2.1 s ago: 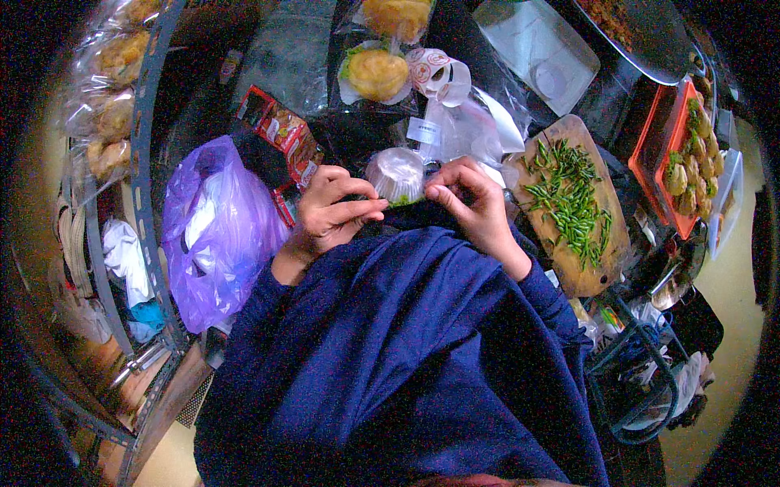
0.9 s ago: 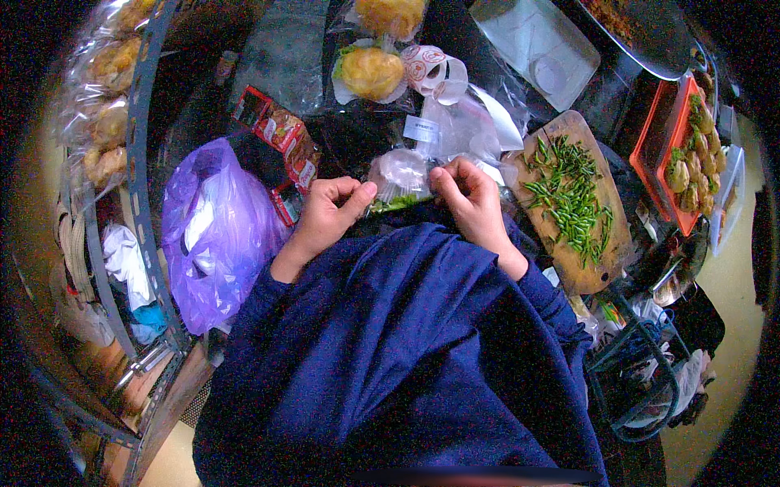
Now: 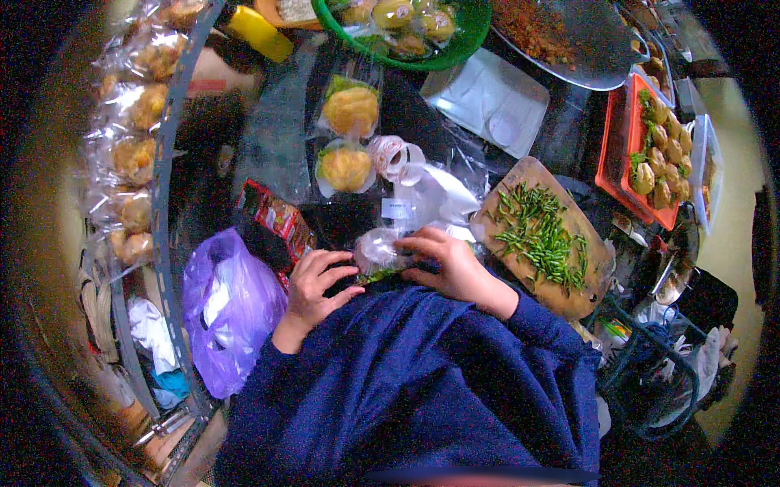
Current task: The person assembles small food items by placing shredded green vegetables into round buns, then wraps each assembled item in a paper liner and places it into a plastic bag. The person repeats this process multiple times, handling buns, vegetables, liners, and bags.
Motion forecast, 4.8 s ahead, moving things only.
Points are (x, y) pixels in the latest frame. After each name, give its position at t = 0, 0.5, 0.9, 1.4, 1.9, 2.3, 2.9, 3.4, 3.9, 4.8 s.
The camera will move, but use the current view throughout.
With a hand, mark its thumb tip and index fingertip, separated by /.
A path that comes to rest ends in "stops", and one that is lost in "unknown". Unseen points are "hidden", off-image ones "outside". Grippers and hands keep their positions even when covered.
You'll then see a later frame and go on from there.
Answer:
bagged bun with lettuce in paper liner: (381, 253) (398, 230) (437, 39) (435, 46) (435, 46) hidden hidden hidden hidden hidden
bagged bun with lettuce in paper liner: (345, 168) (345, 168) (345, 168) (345, 168) (344, 194) (355, 237) (345, 227) stops
left hand: (360, 289)/(354, 270) (333, 238)/(324, 240) (334, 227)/(335, 236) (315, 177)/(307, 161) (305, 194)/(312, 191) (323, 234)/(328, 234) (407, 246)/(405, 230) (398, 262)/(390, 246) (410, 260)/(408, 228) (416, 245)/(419, 238)
right hand: (410, 265)/(402, 245) (432, 219)/(437, 212) (469, 15)/(464, 21) (463, 67)/(459, 61) (433, 209)/(430, 197) (459, 216)/(469, 178) (432, 280)/(425, 266) (448, 233)/(433, 233) (428, 248)/(428, 240) (435, 245)/(437, 233)

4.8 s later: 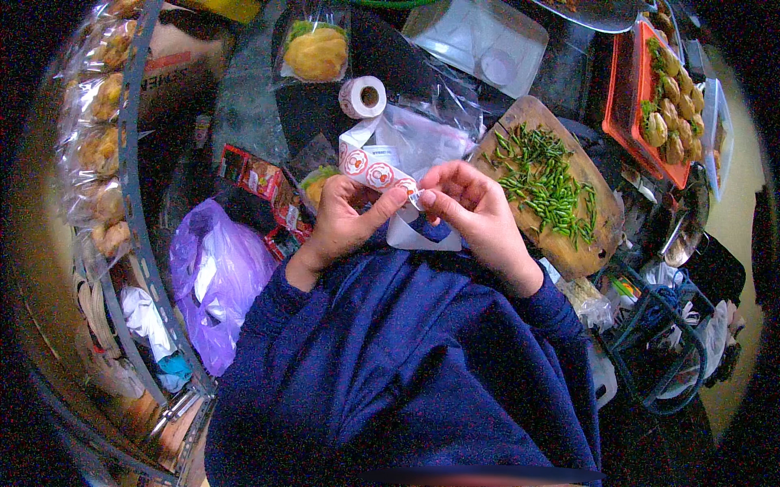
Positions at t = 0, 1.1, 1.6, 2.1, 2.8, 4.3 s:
round red and white sticker: hidden hidden hidden hidden (408, 183) (369, 163)
left hand: (402, 195)/(406, 187) (395, 187)/(399, 185) (391, 178)/(396, 179) (355, 158)/(392, 161) (369, 166)/(388, 163) (363, 165)/(361, 168)
right hand: (423, 194)/(425, 181) (452, 167)/(448, 169) (449, 196)/(455, 190) (444, 201)/(446, 189) (425, 201)/(442, 185) (393, 186)/(384, 188)

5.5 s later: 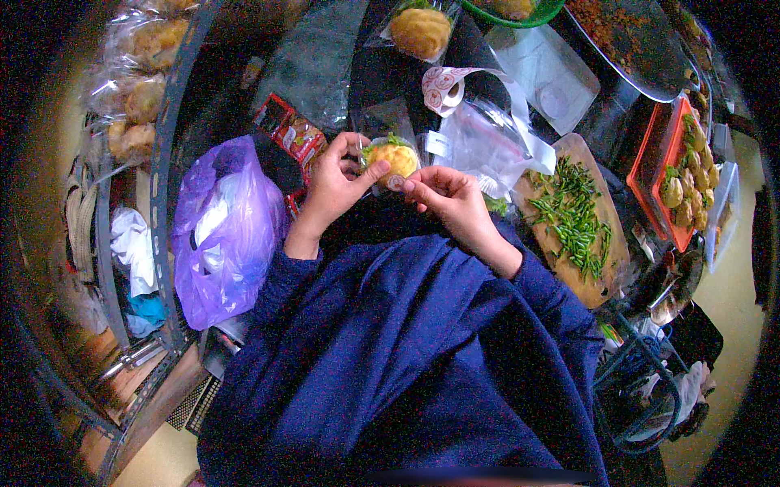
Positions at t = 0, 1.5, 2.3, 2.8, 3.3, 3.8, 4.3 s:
bagged bun with lettuce in paper liner: (391, 161) (392, 164) (404, 195) stops
left hand: (387, 164)/(369, 142) (369, 143)/(368, 136) (384, 232)/(382, 219) (377, 222)/(367, 214) (376, 224)/(369, 214) (367, 204)/(358, 212) (367, 197)/(359, 217)
right hand: (407, 186)/(406, 188) (412, 136)/(415, 130) (442, 226)/(441, 210) (438, 211)/(446, 201) (433, 219)/(433, 205) (430, 194)/(443, 202) (432, 194)/(440, 203)

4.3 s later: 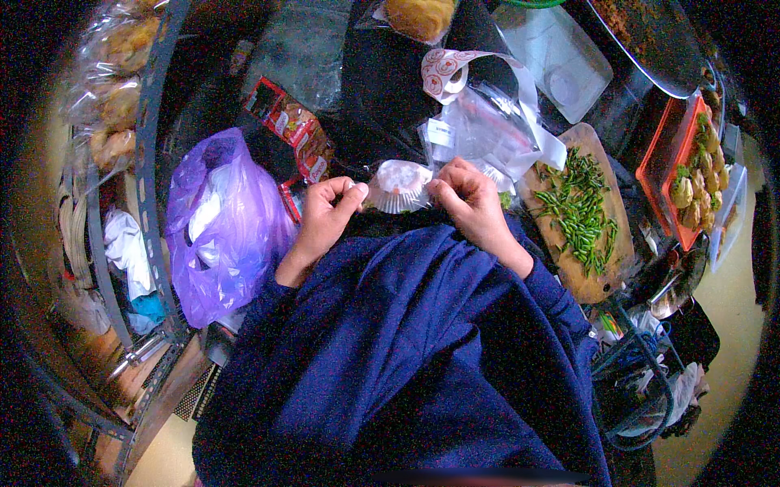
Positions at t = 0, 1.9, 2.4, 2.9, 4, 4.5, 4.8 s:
bagged bun with lettuce in paper liner: (400, 186) outside stops
roll of round stickers: (445, 73) (445, 73) (444, 70) (464, 73) (445, 66) stops
round red and white sticker: hidden hidden hidden (483, 88) (521, 77) (438, 74) (435, 79)
left hand: (364, 187)/(356, 208) outside (495, 117)/(494, 97) (494, 128)/(516, 91) (402, 152)/(396, 143) (404, 66)/(427, 82) (409, 65)/(430, 77)
right hand: (432, 185)/(441, 194) (591, 173)/(588, 166) (510, 80)/(522, 77) (501, 136)/(514, 108) (522, 86)/(534, 87) (463, 96)/(477, 70) (451, 79)/(461, 77)

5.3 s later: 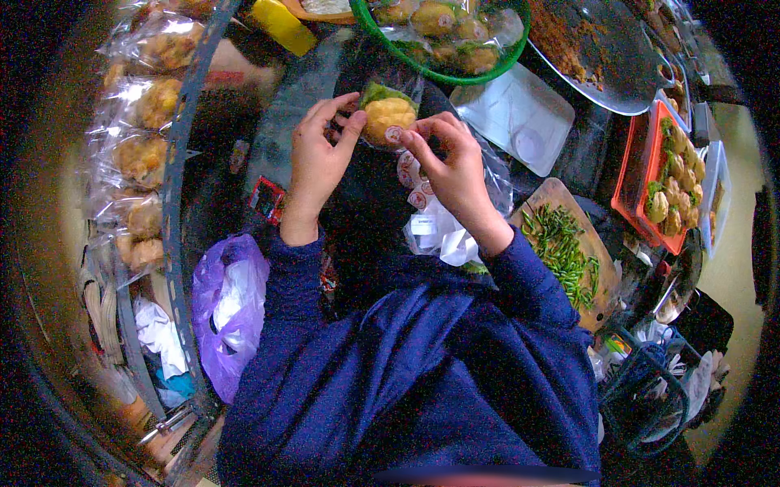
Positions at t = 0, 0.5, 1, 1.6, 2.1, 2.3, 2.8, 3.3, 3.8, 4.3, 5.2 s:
bagged bun with lettuce in paper liner: (389, 118) (387, 119) (389, 119) (374, 133) (359, 155) (347, 154) (395, 262) (397, 266) (395, 268) (396, 274) (378, 209)
round red and white sticker: (395, 135) hidden hidden (386, 152) (373, 170) hidden hidden hidden hidden hidden hidden
left hand: (364, 112)/(356, 96) (362, 115)/(354, 106) (361, 117)/(354, 120) (347, 152)/(346, 145) (329, 149)/(322, 139) (309, 162)/(309, 158) (374, 288)/(366, 280) (382, 300)/(376, 293) (367, 288)/(362, 292) (366, 283)/(360, 302) (350, 192)/(362, 180)
right hand: (406, 137)/(413, 134) (394, 136)/(413, 134) (395, 124)/(414, 129) (402, 118)/(400, 108) (367, 127)/(366, 116) (375, 134)/(375, 130) (431, 277)/(433, 270) (428, 291)/(430, 280) (426, 268)/(437, 268) (424, 263)/(439, 270) (468, 236)/(458, 215)

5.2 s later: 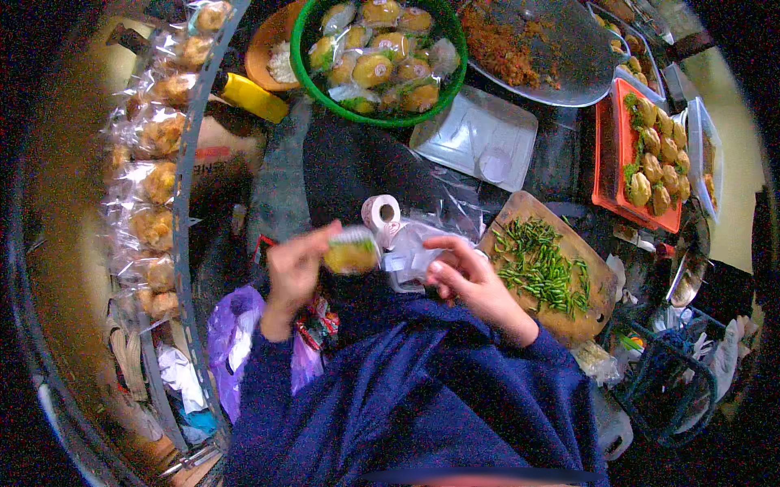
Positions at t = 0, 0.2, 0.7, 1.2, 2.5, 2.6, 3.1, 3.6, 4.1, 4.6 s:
bagged bun with lettuce in paper liner: (351, 252) (350, 77) hidden hidden (327, 53) stops
stack of clear plastic bags: (423, 250) (423, 250) (423, 250) (423, 250) (423, 250) (423, 250) (424, 254) (424, 252) (440, 206) (439, 215)
left hand: (323, 241)/(333, 230) (311, 66)/(312, 61) (346, 27)/(330, 21) (384, 244)/(385, 226) (407, 282)/(408, 274) (403, 287)/(406, 279) (351, 274)/(351, 268) (362, 273)/(361, 265) (370, 232)/(373, 207) (373, 232)/(374, 209)
right hand: (432, 264)/(424, 246) (492, 239)/(486, 222) (527, 246)/(525, 237) (461, 242)/(464, 232) (429, 280)/(427, 271) (428, 285)/(424, 277) (453, 221)/(460, 214) (444, 241)/(452, 234) (474, 201)/(478, 197) (471, 206)/(483, 195)

